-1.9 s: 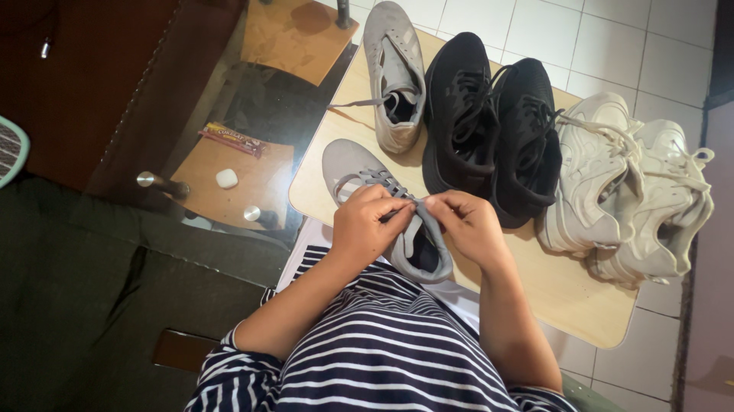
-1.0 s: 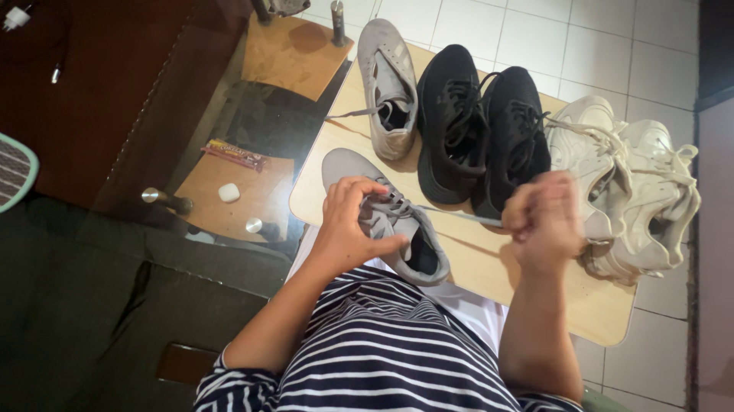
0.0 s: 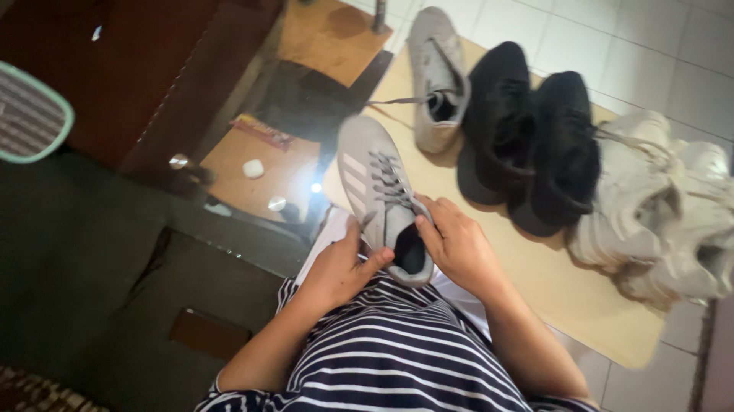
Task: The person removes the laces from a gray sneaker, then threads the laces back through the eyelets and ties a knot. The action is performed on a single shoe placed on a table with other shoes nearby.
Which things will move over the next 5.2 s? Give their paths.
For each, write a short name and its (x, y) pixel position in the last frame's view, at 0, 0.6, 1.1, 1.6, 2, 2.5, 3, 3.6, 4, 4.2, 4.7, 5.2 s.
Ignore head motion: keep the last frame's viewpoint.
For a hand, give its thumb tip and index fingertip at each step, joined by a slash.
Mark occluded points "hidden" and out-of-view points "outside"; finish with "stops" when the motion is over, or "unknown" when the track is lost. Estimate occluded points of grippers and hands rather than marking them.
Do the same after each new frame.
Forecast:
gray sneaker with white stripes: (384, 197) (271, 214) (262, 196) (277, 205) stops
gray sneaker: (437, 80) (437, 80) (437, 80) (469, 91) (451, 131) (450, 171) (441, 208) stops
gray shoelace: (408, 101) (408, 101) (408, 101) (408, 101) (418, 162) (422, 196) (546, 186) (541, 194) (568, 152) (581, 130) (524, 111) (501, 114)
left hand: (391, 253)/(365, 230) (291, 247)/(256, 225) (307, 228)/(277, 194) (449, 182)/(446, 138) (430, 186)/(435, 154) (417, 205)/(420, 192) (422, 181)/(419, 180) (492, 180)/(485, 177) (431, 165)/(429, 168) (403, 149)/(407, 155) (408, 143)/(407, 147) (410, 152)/(415, 151)
right hand: (416, 218)/(412, 193) (298, 226)/(300, 207) (313, 233)/(308, 209) (453, 152)/(477, 128) (438, 216)/(452, 202) (446, 237)/(453, 219) (641, 199)/(613, 216) (546, 220)/(572, 192) (622, 142)/(604, 146) (673, 105)/(691, 70) (579, 102)/(574, 72) (460, 141)/(454, 124)

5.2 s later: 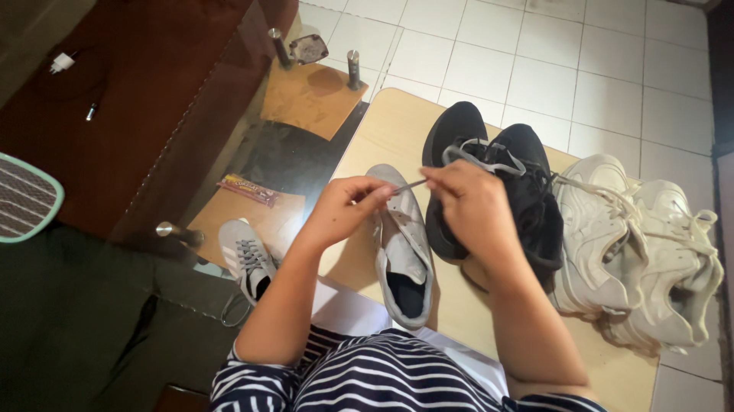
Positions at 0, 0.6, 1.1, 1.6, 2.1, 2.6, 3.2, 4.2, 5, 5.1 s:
gray sneaker: (401, 245) (401, 245) (398, 230) (399, 232) (400, 233) (401, 234) (401, 234) (400, 240) (406, 241) (406, 240)
gray shoelace: (459, 158) (476, 153) stops
left hand: (389, 193)/(394, 193) (396, 187)/(390, 149) (391, 213)/(389, 203) (401, 213)/(397, 205) (402, 216)/(399, 203) (403, 216)/(400, 203) (402, 212)/(395, 201) (387, 208)/(383, 203) (380, 205)/(383, 207) (378, 203)/(381, 204)
right hand: (430, 181)/(423, 167) (400, 196)/(394, 180) (407, 185)/(408, 178) (412, 194)/(404, 185) (407, 192)/(403, 186) (408, 194)/(403, 189) (401, 200)/(401, 191) (401, 205)/(403, 203) (394, 194)/(391, 188) (391, 198)/(386, 192)

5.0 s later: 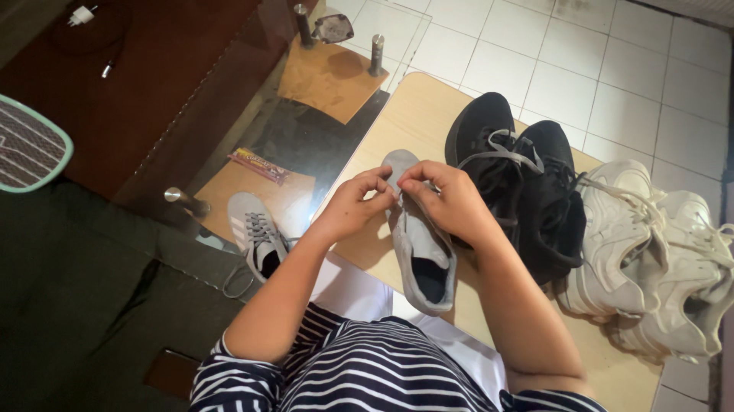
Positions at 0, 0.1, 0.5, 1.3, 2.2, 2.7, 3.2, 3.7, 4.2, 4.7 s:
gray sneaker: (419, 231) (419, 230) (413, 231) (414, 226) (418, 234) (420, 237) (417, 232) (415, 229) (425, 234) (430, 245)
gray shoelace: (495, 154) (493, 152) (488, 153) (495, 150) (489, 157) (488, 163) (489, 157) (480, 157) (488, 173) (441, 183)
left hand: (391, 196)/(393, 199) (389, 194)/(392, 196) (410, 227)/(378, 187) (388, 218)/(384, 196) (402, 234)/(394, 210) (403, 240)/(394, 216) (389, 214)/(391, 210) (361, 189)/(369, 194) (393, 229)/(395, 229) (418, 176)/(432, 167)
right hand: (407, 185)/(404, 179) (403, 189)/(399, 182) (409, 202)/(406, 199) (396, 201)/(400, 198) (406, 210)/(406, 206) (407, 214)/(407, 208) (404, 208)/(415, 183) (417, 221)/(431, 198) (432, 206)/(440, 209) (431, 202)/(439, 199)

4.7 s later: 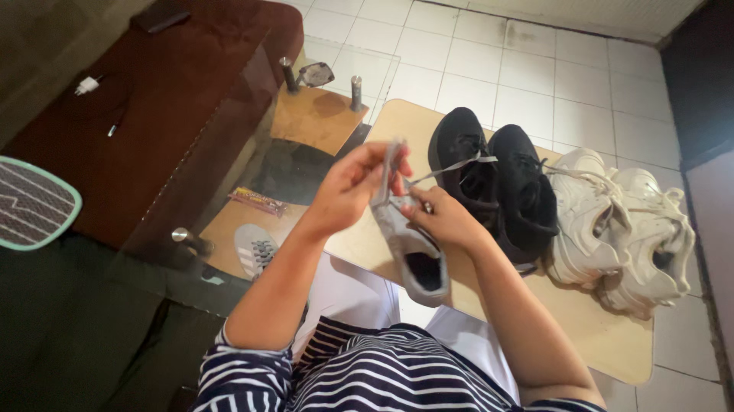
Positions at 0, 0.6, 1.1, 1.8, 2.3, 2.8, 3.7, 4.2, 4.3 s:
gray shoelace: (407, 177) (414, 130) (431, 117) (383, 125) (398, 143) (422, 147) (410, 140) (388, 160) (400, 151)
left hand: (386, 174)/(397, 164) (424, 73)/(438, 77) (403, 207)/(399, 202) (375, 74)/(387, 80) (409, 101)/(414, 94) (418, 137)/(418, 93) (437, 58)/(453, 52) (385, 148)/(370, 147) (393, 121)/(382, 136)
right hand: (407, 204)/(415, 202) (436, 74)/(432, 92) outside/(434, 1) (405, 168)/(408, 174) (417, 137)/(425, 106) (439, 103)/(436, 97) (382, 228)/(399, 195) (388, 233)/(410, 200) (389, 233)/(411, 200)

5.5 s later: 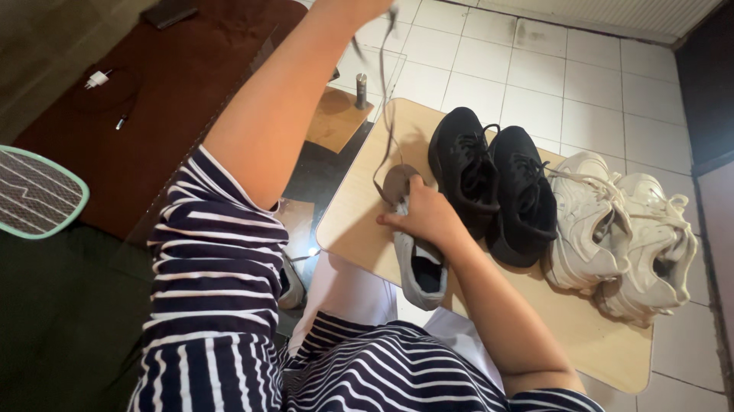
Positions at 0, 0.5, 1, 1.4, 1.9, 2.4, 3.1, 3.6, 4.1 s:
gray sneaker: (415, 237) (421, 240) (421, 240) (421, 240) (408, 231) (409, 229) stops
gray shoelace: hidden (404, 108) (429, 167) (398, 160) (406, 157) stops
right hand: (382, 226)/(414, 190) (439, 110)/(440, 92) (516, 75)/(498, 78) (443, 153)/(436, 154) (413, 208)/(394, 199) (407, 199)/(403, 190) (389, 202)/(391, 201) (386, 204)/(391, 200) (390, 207)/(398, 203)

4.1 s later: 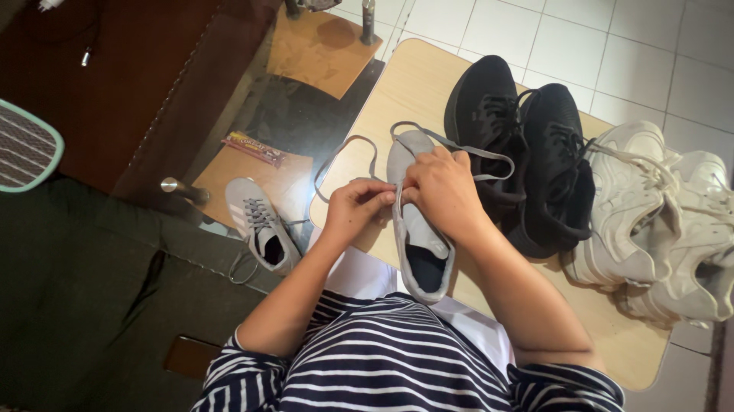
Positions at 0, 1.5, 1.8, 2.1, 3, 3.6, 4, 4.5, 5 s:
gray sneaker: (421, 215) (424, 206) (423, 220) (433, 222) (429, 233) (429, 233) (424, 230) (418, 230) (417, 229)
gray shoelace: (427, 132) (367, 250) (387, 223) (384, 246) (379, 209) (384, 221) (371, 224) (343, 207) (339, 207)
left hand: (391, 197)/(392, 191) (426, 244)/(397, 174) (416, 240)/(400, 176) (429, 244)/(400, 180) (373, 160)/(377, 132) (408, 193)/(408, 176) (403, 194)/(401, 187) (410, 201)/(400, 201) (406, 201)/(402, 198)
right hand: (402, 196)/(411, 191) (389, 282)/(380, 268) (404, 226)/(401, 210) (384, 302)/(358, 293) (401, 195)/(396, 191) (414, 185)/(412, 187) (418, 209)/(432, 192) (420, 192)/(424, 195) (416, 210)/(414, 201)

